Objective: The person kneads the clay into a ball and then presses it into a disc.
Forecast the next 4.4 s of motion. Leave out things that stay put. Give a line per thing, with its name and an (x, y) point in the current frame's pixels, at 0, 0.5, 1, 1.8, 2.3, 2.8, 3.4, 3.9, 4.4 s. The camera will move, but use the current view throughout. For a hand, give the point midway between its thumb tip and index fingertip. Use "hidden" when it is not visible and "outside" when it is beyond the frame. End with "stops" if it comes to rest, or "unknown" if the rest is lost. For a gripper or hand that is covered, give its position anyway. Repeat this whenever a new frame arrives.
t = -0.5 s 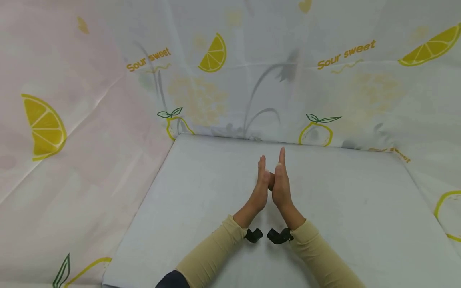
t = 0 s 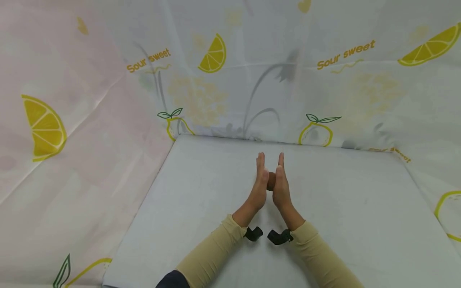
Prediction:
right hand: (277, 161) (270, 168) (269, 166) (281, 156) (278, 164) (271, 169) (274, 163) (285, 152) (279, 160)

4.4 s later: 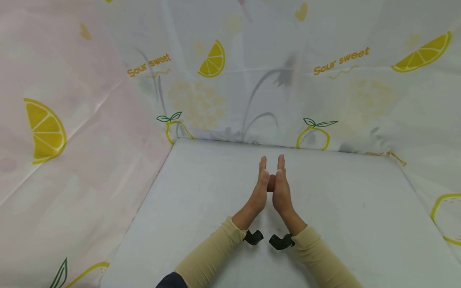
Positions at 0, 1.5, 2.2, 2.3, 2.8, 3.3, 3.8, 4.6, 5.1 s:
right hand: (277, 163) (283, 156) (281, 164) (279, 166) (269, 174) (275, 165) (283, 157) (272, 169) (270, 171)

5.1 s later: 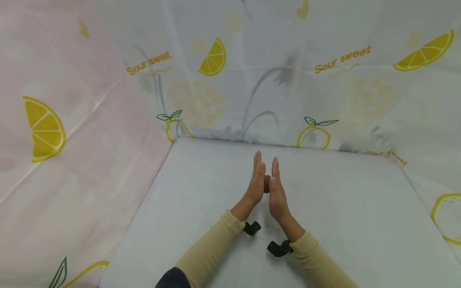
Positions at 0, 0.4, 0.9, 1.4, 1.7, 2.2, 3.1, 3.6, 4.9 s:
left hand: (257, 156) (258, 160) (265, 166) (260, 161) (255, 158) (254, 158) (260, 162) (253, 156) (263, 165)
right hand: (270, 170) (272, 167) (279, 159) (274, 163) (271, 168) (267, 168) (276, 161) (270, 169) (279, 161)

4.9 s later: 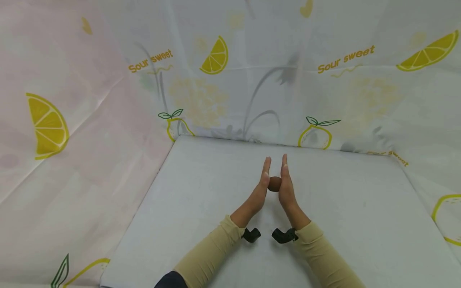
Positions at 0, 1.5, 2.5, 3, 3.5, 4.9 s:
brown clay ball: (274, 184) (268, 185) (270, 184) (265, 185) (272, 184) (265, 185)
left hand: (264, 164) (258, 162) (259, 158) (254, 158) (260, 165) (252, 157)
right hand: (281, 161) (275, 164) (278, 165) (270, 168) (280, 158) (270, 170)

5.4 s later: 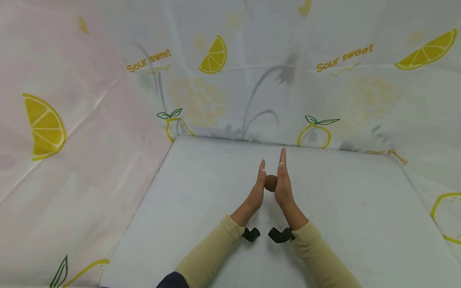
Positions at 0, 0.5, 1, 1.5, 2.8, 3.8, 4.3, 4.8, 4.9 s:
brown clay ball: (271, 183) (269, 183) (262, 186) (266, 186) (265, 188) (273, 184) (266, 186) stops
left hand: (259, 164) (254, 156) (250, 153) (255, 158) unknown
right hand: (279, 157) (275, 165) (266, 173) (272, 166) (272, 169) (283, 159) (273, 169) (274, 163) (277, 160)

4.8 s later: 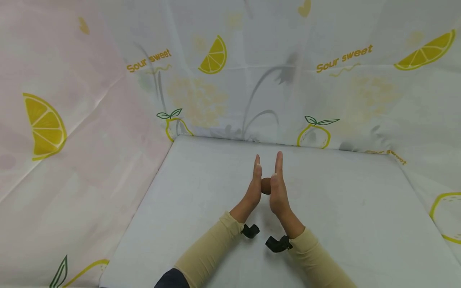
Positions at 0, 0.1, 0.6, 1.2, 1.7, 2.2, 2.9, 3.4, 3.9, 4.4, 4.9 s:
right hand: (274, 163) (277, 160) (279, 160) (269, 171) (271, 163) (280, 158) (272, 169) (271, 167) (281, 158) (281, 163) (275, 169)

